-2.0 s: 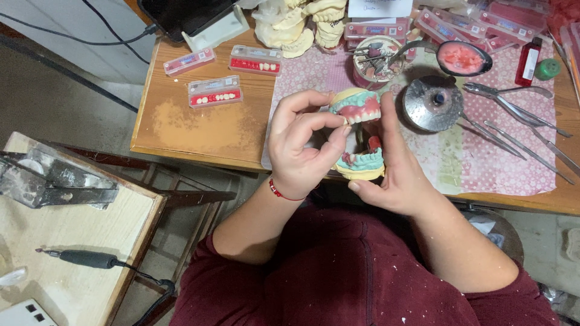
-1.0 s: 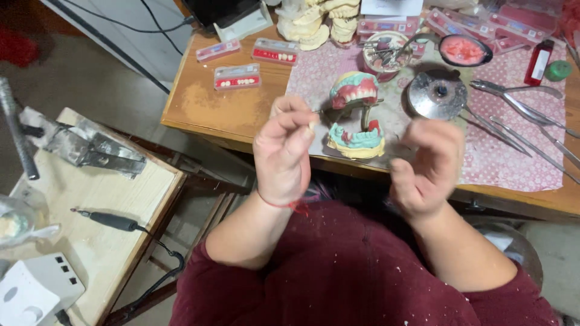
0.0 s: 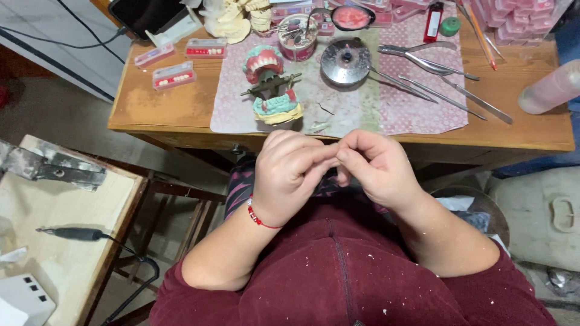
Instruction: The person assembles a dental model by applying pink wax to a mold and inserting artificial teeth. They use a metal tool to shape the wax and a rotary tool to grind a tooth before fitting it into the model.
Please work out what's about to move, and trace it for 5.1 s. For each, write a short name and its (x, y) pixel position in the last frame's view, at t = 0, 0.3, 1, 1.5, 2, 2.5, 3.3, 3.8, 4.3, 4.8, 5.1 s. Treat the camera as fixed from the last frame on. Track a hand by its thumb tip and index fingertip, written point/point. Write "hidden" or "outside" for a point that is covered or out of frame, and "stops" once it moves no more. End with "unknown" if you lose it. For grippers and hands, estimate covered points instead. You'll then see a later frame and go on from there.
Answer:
small white artificial tooth: (338, 160) (341, 173) (171, 247) hidden hidden hidden (88, 240) (89, 239) (69, 254) stops
rotary grinder handpiece with pink bit: (74, 234) (74, 234) (74, 234) (74, 234) (90, 221) (97, 211) (111, 202) (108, 205) (99, 216) (111, 230) (110, 231)
left hand: (335, 156)/(338, 148) (335, 170)/(336, 167) (168, 249)/(179, 242) (70, 258)/(71, 261) (77, 288)/(81, 279) (74, 287)/(73, 282) (79, 247)/(70, 242) (85, 238)/(70, 238) (71, 250)/(62, 250) (68, 256)/(66, 255) (69, 255)/(65, 254)
right hand: (338, 151)/(337, 162) (342, 167)/(344, 180) unknown

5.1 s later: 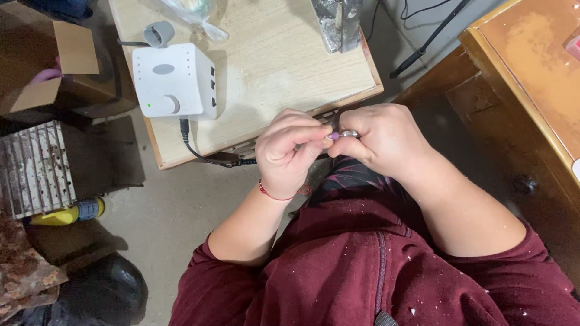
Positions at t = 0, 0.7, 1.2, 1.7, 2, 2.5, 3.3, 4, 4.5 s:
small white artificial tooth: (327, 138) (330, 138) (331, 138) (331, 140) (331, 138) (338, 139) (337, 141) (340, 141) (330, 139)
rotary grinder handpiece with pink bit: (353, 134) (355, 135) (356, 135) (353, 136) (360, 132) (371, 130) (377, 137) (369, 135) (376, 134)
left hand: (330, 136)/(328, 132) (333, 137)/(331, 132) (334, 138)/(332, 132) (332, 138)/(331, 135) (332, 137)/(330, 131) (339, 136)/(336, 134) (336, 142)/(337, 136) (338, 145)/(340, 140) (330, 139)/(327, 138)
right hand: (326, 151)/(354, 140) (328, 152)/(354, 138) (329, 152)/(355, 137) (330, 152)/(352, 141) (334, 145)/(351, 137) (343, 139)/(343, 142) (342, 142)/(345, 147) (345, 141)/(345, 148) (337, 142)/(337, 144)

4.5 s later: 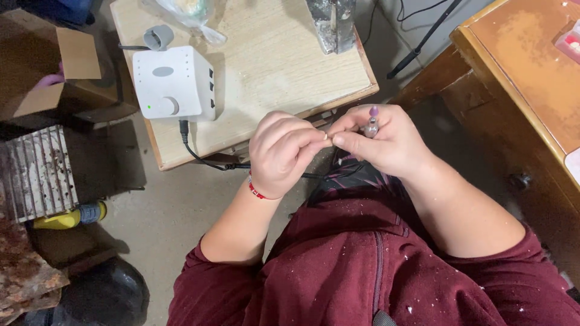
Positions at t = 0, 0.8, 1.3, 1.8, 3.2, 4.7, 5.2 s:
small white artificial tooth: (326, 137) (332, 141) (333, 131) (324, 144) (327, 141) (339, 144) hidden
rotary grinder handpiece with pink bit: (371, 130) (365, 130) (364, 127) (351, 142) (354, 139) (375, 138) (348, 117)
left hand: (326, 136)/(324, 135) (334, 138)/(334, 131) (328, 131)/(335, 126) (324, 145)/(327, 138) (331, 141)/(330, 138) (335, 142)/(339, 143) (269, 122)/(265, 123)
right hand: (334, 140)/(334, 141) (334, 134)/(338, 144) (335, 124)/(339, 136) (316, 156)/(346, 145) (325, 149)/(354, 140) (339, 143)/(344, 145) (330, 125)/(342, 122)

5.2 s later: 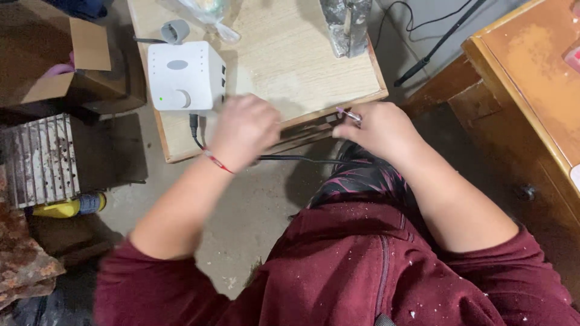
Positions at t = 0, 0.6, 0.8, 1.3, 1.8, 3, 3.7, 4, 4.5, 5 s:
rotary grinder handpiece with pink bit: (357, 119) (277, 70) (293, 64) (380, 95) (380, 95) hidden hidden hidden hidden hidden
left hand: (279, 119)/(276, 121) (225, 117)/(228, 116) (242, 119)/(243, 114) (551, 264)/(559, 255) outside outside outside outside outside outside
right hand: (339, 125)/(351, 124) (272, 73)/(269, 56) (284, 81)/(282, 65) outside outside outside outside outside outside outside

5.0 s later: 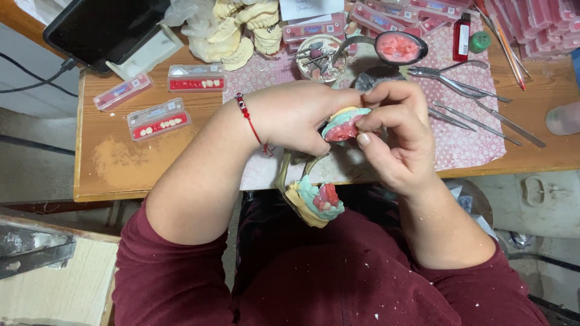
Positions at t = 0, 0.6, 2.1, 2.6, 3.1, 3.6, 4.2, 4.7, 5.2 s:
dental model on hinged articulator: (324, 168) (325, 166) (314, 173) stops
thin metal wax spatula: (448, 118) (448, 118) (443, 114) (443, 111) (443, 112) (456, 110) (468, 85) (463, 83) (468, 80)
left hand: (322, 145)/(351, 122) (323, 148)/(349, 114) (342, 148)/(357, 100) (346, 146)/(356, 98) (347, 144)/(357, 98) (344, 145)/(357, 101) (340, 146)/(354, 105) stops
right hand: (363, 133)/(363, 125) (373, 138)/(378, 127) (439, 115)/(430, 108) (461, 109)/(440, 111) (460, 110)/(440, 109) (470, 108)/(449, 102) (479, 75)/(456, 76) (473, 74)/(450, 75) (478, 75)/(458, 69)

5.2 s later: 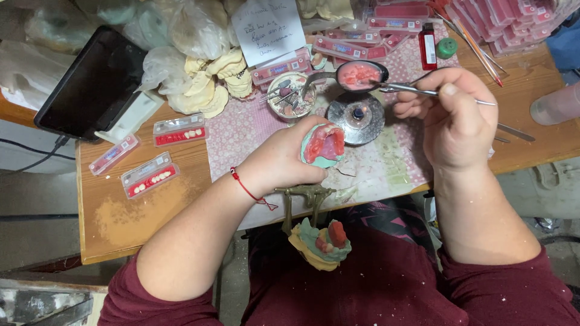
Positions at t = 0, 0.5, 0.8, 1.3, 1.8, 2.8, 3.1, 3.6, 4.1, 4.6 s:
dental model on hinged articulator: (314, 194) (315, 194) (315, 194) (313, 197) (314, 197) (313, 199) (313, 199) (312, 198) (311, 197) (298, 199)
thin metal wax spatula: (432, 93) (425, 90) (416, 113) (415, 116) (416, 117) (378, 172) (377, 175) (381, 177) (427, 114) (416, 124)
left hand: (321, 175)/(330, 129) (321, 174)/(331, 130) (321, 175)/(331, 132) (321, 178)/(332, 138) (323, 177)/(329, 147) (326, 180)/(334, 140) (326, 180)/(332, 140) (326, 179)/(332, 140) (320, 180)/(329, 147) (310, 181)/(325, 149)
right hand: (439, 89)/(421, 85) (434, 85)/(417, 84) (433, 106)/(418, 106) (430, 113)/(416, 110) (432, 114)/(417, 112) (386, 183)/(367, 170) (384, 186)/(365, 173) (389, 185)/(371, 174) (436, 115)/(418, 110) (429, 128)/(425, 125)

